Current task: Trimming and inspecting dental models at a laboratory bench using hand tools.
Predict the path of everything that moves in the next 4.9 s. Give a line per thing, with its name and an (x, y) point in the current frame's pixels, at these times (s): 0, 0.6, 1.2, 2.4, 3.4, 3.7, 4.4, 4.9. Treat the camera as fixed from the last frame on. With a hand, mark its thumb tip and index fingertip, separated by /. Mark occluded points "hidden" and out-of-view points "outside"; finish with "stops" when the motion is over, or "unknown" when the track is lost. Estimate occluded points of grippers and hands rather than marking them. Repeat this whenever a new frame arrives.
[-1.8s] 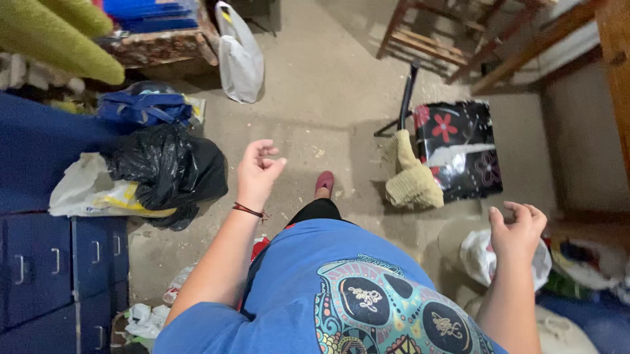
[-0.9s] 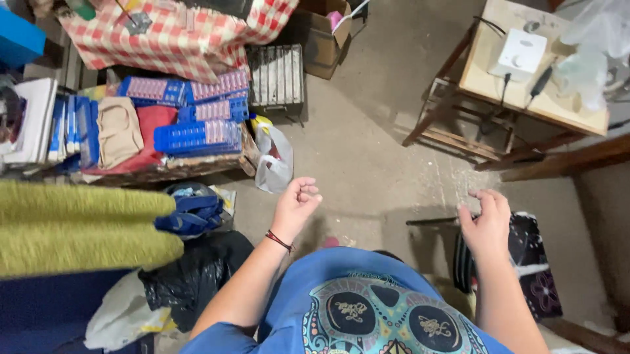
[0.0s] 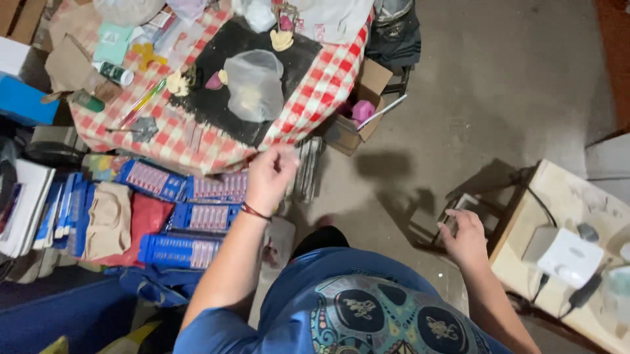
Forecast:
left hand: (295, 161)/(293, 154) outside (315, 15)/outside outside outside outside outside outside
right hand: (441, 225)/(449, 212) (450, 189)/(461, 180) (461, 211)/(473, 210) outside outside outside outside outside

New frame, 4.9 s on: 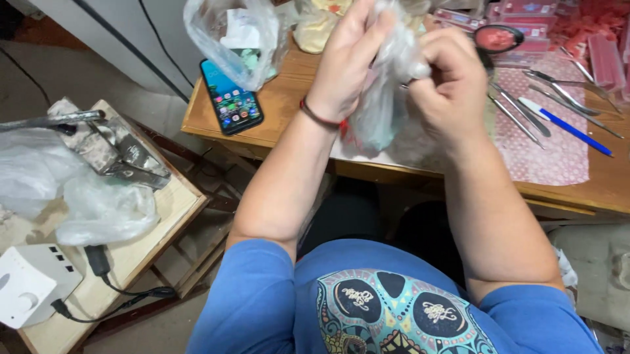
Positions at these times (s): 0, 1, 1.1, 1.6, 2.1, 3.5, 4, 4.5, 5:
translucent plastic bag: (384, 88) (362, 68) (367, 67) (432, 97) (386, 93) (366, 142) (366, 125) (389, 110) (357, 133)
green upper dental model with full palate: hidden hidden hidden hidden hidden (353, 128) (365, 101) (361, 109) (356, 117)
left hand: (389, 12)/(389, 20) (376, 72)/(353, 48) (354, 82)/(348, 57) (372, 95)/(375, 84) (370, 100)/(357, 63) (372, 232)/(339, 209) (311, 141)/(307, 128) (361, 184)/(365, 144) (347, 140)/(325, 93)
right hand: (420, 78)/(419, 75) (361, 61)/(380, 41) (365, 80)/(378, 51) (384, 105)/(374, 91) (388, 82)/(397, 43) (375, 208)/(385, 181) (402, 131)/(450, 124) (378, 131)/(373, 115) (396, 159)/(409, 159)

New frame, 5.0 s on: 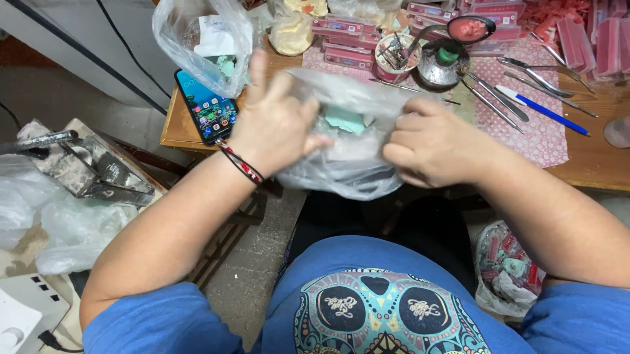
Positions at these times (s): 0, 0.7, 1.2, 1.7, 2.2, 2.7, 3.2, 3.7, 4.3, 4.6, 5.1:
translucent plastic bag: (346, 136) (355, 110) (337, 85) (346, 75) (347, 68) stops
white handwritten paper note: hidden hidden (377, 79) (367, 62) (377, 60) (410, 47) (466, 120) (539, 183) (524, 186) (493, 180) (488, 162)
green upper dental model with full palate: (345, 120) (351, 103) stops
left hand: (338, 144)/(311, 97) (332, 82)/(342, 77) (343, 90)/(324, 40) (366, 26)/(346, 3) (354, 25)/(335, 10) (368, 52)/(372, 50) (438, 129)/(465, 120) (512, 182)/(537, 160) (495, 186)/(524, 169) (486, 177)/(508, 156) (458, 165)/(475, 160)
right hand: (390, 160)/(403, 159) (361, 114)/(384, 103) (402, 66)/(396, 64) (403, 72)/(406, 53) (415, 58)/(424, 51) (436, 61)/(450, 28) (484, 104)/(529, 83) (629, 216)/outside (564, 205)/(578, 191) (513, 197)/(539, 166) (489, 183)/(500, 164)

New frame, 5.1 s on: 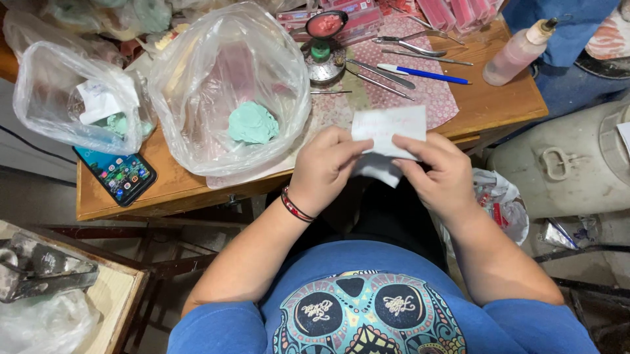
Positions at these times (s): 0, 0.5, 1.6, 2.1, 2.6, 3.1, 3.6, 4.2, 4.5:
translucent plastic bag: (231, 90) (231, 90) (235, 92) (207, 107) (207, 107) (207, 107) (207, 107) (221, 110) (218, 114)
white handwritten paper note: (388, 140) (380, 145) (394, 69) stops
green upper dental model with full palate: (253, 123) (253, 123) (258, 125) (196, 96) (293, 133) (362, 117) stops
left hand: (359, 152)/(371, 143) (363, 164)/(366, 159) (257, 148)/(261, 92) (168, 77)/(205, 96) (246, 78)/(285, 125) (196, 109)/(235, 121) (165, 129)/(211, 137) (258, 178)/(253, 163) (258, 182)/(240, 165)
right hand: (395, 158)/(396, 138) (403, 170)/(393, 157) (318, 138)/(289, 132) (271, 133)/(268, 113) (302, 131)/(303, 99) (371, 121)/(379, 99) (370, 121)/(378, 99) (317, 139)/(295, 125) (254, 153)/(242, 124)

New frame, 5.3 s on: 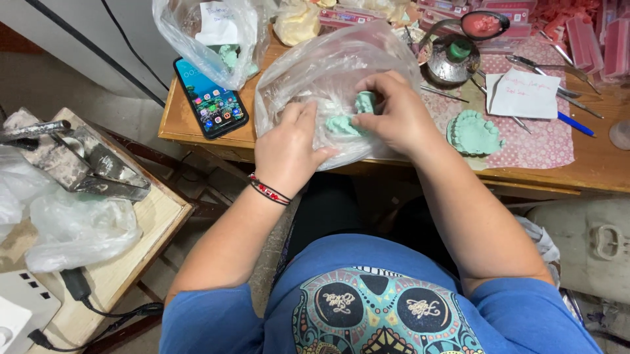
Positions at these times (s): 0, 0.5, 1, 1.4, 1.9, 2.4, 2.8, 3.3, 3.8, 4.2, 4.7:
translucent plastic bag: (335, 96) (321, 100) (331, 96) (468, 132) outside (607, 324) (589, 293) (603, 294) (308, 68) (307, 67) (298, 76)
green horseshoe-shaped lower dental model: (352, 114) (452, 102) (419, 115) (419, 112) (420, 110) (420, 110) (420, 110) (420, 110) (420, 110) (410, 108) (424, 211)
left hand: (332, 155)/(313, 103) (312, 128)/(293, 112) (311, 97)/(315, 52) (421, 122)/(464, 79) outside (588, 324)/(607, 323) (565, 271)/(559, 268) (554, 316)/(524, 274) (329, 141)/(292, 140) (328, 169)/(328, 98) (434, 233)/(448, 187)
right hand: (355, 120)/(361, 88) (460, 93)/(471, 67) (428, 99)/(439, 74) (513, 187)/(474, 141) outside (581, 330)/(577, 325) (594, 298)/(586, 295) (574, 326)/(610, 307) (491, 161)/(487, 161) (418, 132)/(424, 114) (449, 228)/(442, 217)

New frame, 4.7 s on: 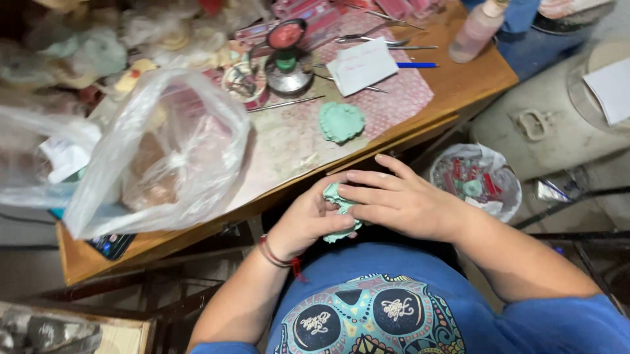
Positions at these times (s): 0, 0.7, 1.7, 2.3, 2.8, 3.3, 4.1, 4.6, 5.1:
green horseshoe-shaped lower dental model: (340, 211) (313, 188) (345, 227) (356, 233) (367, 210) (398, 175) (549, 133) (547, 140) (540, 139)
wooden desk drawer: (392, 146) (402, 170) (409, 191) (409, 191) (409, 191) (409, 152) (394, 142) stops
metal cutting pliers: hidden (394, 180) (409, 219) (428, 212) (534, 228) (442, 176) (538, 248) (623, 200) (560, 179)
left hand: (358, 226)/(353, 176) (322, 199)/(307, 165) (352, 238)/(339, 201) (360, 245)/(351, 210) (373, 222)/(361, 191) (407, 181)/(395, 148) (565, 133)/(554, 111) (554, 144)/(549, 128) (550, 144)/(542, 129)
right hand: (360, 218)/(350, 211) (418, 216)/(410, 205) (438, 208)/(432, 203) (451, 204)/(450, 195) (518, 247)/(521, 235) (430, 178)/(418, 162) (531, 240)/(545, 257) (613, 195)/(600, 215) (550, 207)/(549, 167)

